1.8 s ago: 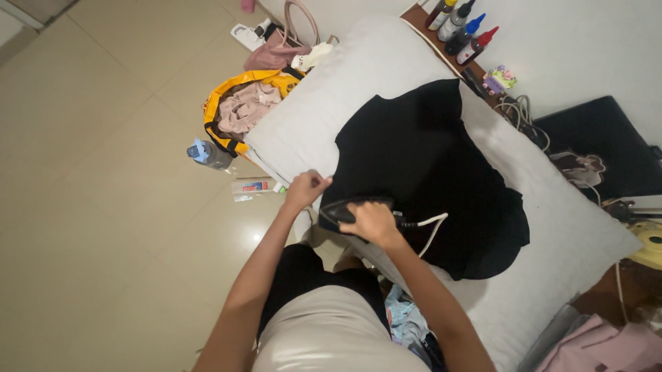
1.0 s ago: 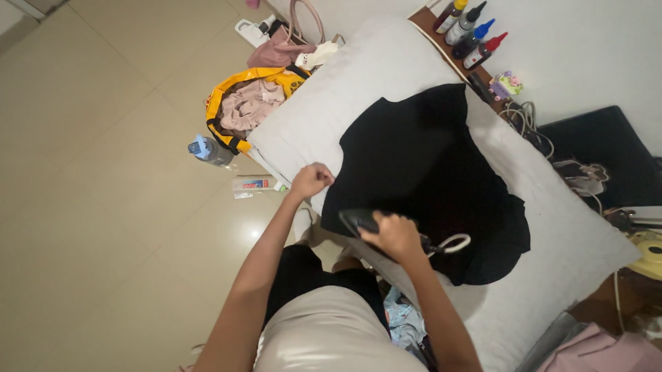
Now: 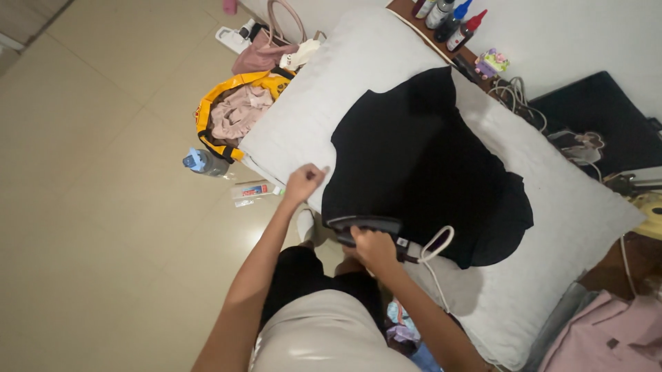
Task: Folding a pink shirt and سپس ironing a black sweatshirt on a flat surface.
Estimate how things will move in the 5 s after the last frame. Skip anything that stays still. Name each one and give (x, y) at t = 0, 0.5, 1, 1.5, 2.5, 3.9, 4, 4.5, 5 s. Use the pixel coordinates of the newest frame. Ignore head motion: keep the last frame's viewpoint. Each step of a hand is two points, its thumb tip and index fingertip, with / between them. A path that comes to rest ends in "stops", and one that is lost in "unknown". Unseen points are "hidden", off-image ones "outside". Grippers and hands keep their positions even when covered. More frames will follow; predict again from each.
black short-sleeved shirt: (422, 167) (418, 171) (438, 183) (451, 191) (426, 175) (410, 204) (411, 201) (411, 189) (408, 194)
black clothes iron: (370, 232) (430, 262) (599, 270) (592, 259) (577, 250) stops
left hand: (325, 170)/(319, 176) (330, 196)/(321, 187) (361, 222)/(345, 211) (367, 222)/(334, 209) (338, 205)/(324, 200) (421, 102)/(411, 92) (424, 95)/(416, 86) (431, 90)/(427, 81) (429, 95)/(424, 84)
right hand: (343, 245)/(356, 231) (460, 259)/(449, 268) (599, 288)/(603, 283) (588, 273)/(591, 270) (469, 256)/(476, 270) (431, 143)/(436, 142) (438, 140)/(441, 138) (432, 135)/(437, 134) (436, 137)/(441, 143)

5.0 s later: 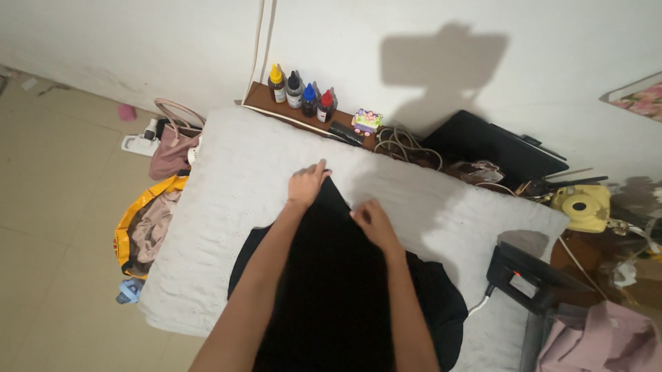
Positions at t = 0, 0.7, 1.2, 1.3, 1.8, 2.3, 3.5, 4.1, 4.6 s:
black short-sleeved shirt: (336, 295) (332, 295) (328, 301) (327, 300) (327, 301) (329, 303) (360, 290) (333, 294) (318, 294)
black clothes iron: (525, 279) (525, 279) (525, 279) (525, 279) (525, 279) (525, 279) (540, 271) (354, 244) (327, 221)
left hand: (330, 172)/(322, 161) (305, 192)/(294, 186) (299, 200)/(290, 200) (298, 198)/(287, 195) (298, 198)/(291, 199) (292, 193)/(290, 192) (310, 209)/(294, 196) (287, 218)/(270, 211) (280, 218)/(272, 219)
right hand: (350, 214)/(359, 216) (351, 218)/(362, 218) (303, 196)/(303, 176) (302, 197)/(305, 173) (297, 200)/(306, 168) (301, 197)/(314, 167) (530, 287)/(542, 287) (349, 242)/(367, 233) (312, 211)/(332, 207)

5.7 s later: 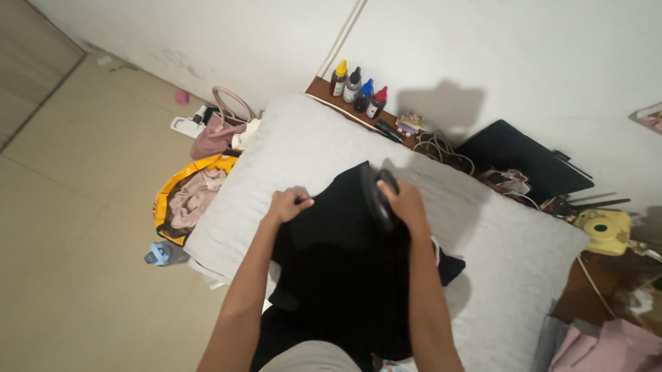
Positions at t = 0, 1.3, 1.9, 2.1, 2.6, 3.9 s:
black short-sleeved shirt: (343, 267) (337, 263) (344, 267) (342, 266) (351, 269) (430, 231)
black clothes iron: (381, 196) (371, 192) (482, 251) (520, 282) (529, 307) (532, 297)
left hand: (314, 201)/(305, 199) (309, 202)/(304, 203) (316, 203)/(306, 201) (318, 203)/(311, 199) (310, 212)/(301, 206) (308, 145)/(308, 141)
right hand: (382, 177)/(393, 187) (367, 172)/(380, 182) (497, 244)/(497, 246) (524, 287)/(547, 288) (506, 311)/(524, 314) (583, 275)/(611, 255)

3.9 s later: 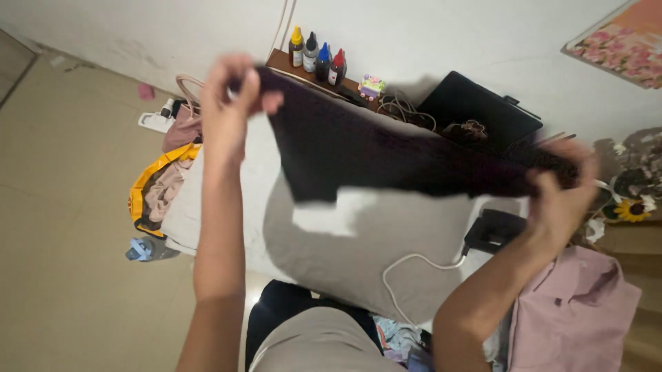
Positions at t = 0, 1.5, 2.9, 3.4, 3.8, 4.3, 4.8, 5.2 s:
black short-sleeved shirt: (383, 153) (325, 186) (330, 190) (327, 181) (327, 175) (324, 172) (328, 178) (332, 178)
left hand: (256, 77)/(256, 74) (249, 219)/(252, 233) (260, 245)/(236, 228) (431, 155)/(409, 150) (409, 161)/(402, 151) (408, 152)/(409, 155) (429, 167)/(407, 149) (424, 181)/(420, 151)
right hand: (524, 181)/(544, 156) (383, 248)/(390, 247) (409, 177)/(417, 166) (412, 223)/(426, 228) (394, 243)/(393, 217) (406, 242)/(409, 223) (406, 249)/(397, 244) (398, 251)/(408, 248)

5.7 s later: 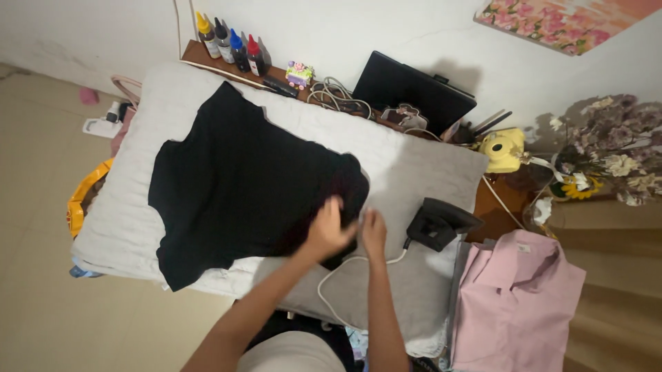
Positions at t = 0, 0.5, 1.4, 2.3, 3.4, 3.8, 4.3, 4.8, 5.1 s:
left hand: (355, 223)/(340, 200) (346, 261)/(345, 248) (336, 239)/(340, 224) (345, 255)/(338, 235) (337, 269)/(342, 263) (341, 272)/(349, 263) (330, 264)/(335, 253) (322, 267)/(325, 254) (301, 263)/(298, 237)
right hand: (368, 209)/(365, 214) (359, 173)/(366, 178) (359, 178)/(364, 182) (359, 191)/(363, 195) (373, 186)/(379, 190) (373, 184)/(382, 181) (345, 141)/(351, 142) (331, 150)/(342, 141) (322, 176)/(314, 177)

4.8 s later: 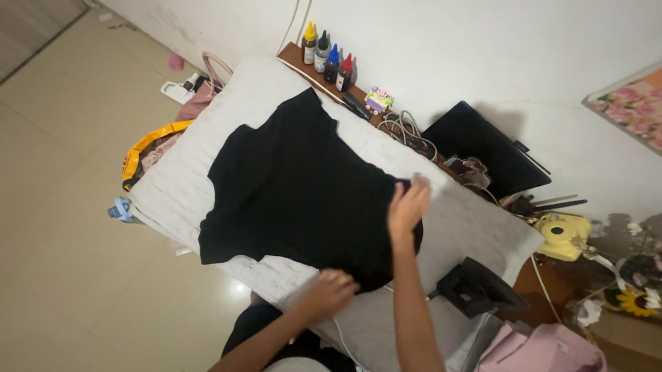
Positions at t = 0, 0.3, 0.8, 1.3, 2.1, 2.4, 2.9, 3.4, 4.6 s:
left hand: (348, 296)/(354, 283) (328, 284)/(333, 257) (313, 277)/(315, 263) (283, 263)/(283, 251) (282, 265)/(282, 255) (282, 265)/(283, 255) (280, 268)/(279, 254) (246, 259)/(246, 239) (383, 256)/(384, 246)
right hand: (393, 185)/(406, 179) (377, 207)/(368, 205) (399, 209)/(392, 208) (325, 234)/(323, 230) (301, 248)/(303, 245) (310, 238)/(309, 238) (352, 279)/(370, 259) (352, 292)/(371, 289) (354, 290)/(363, 299)

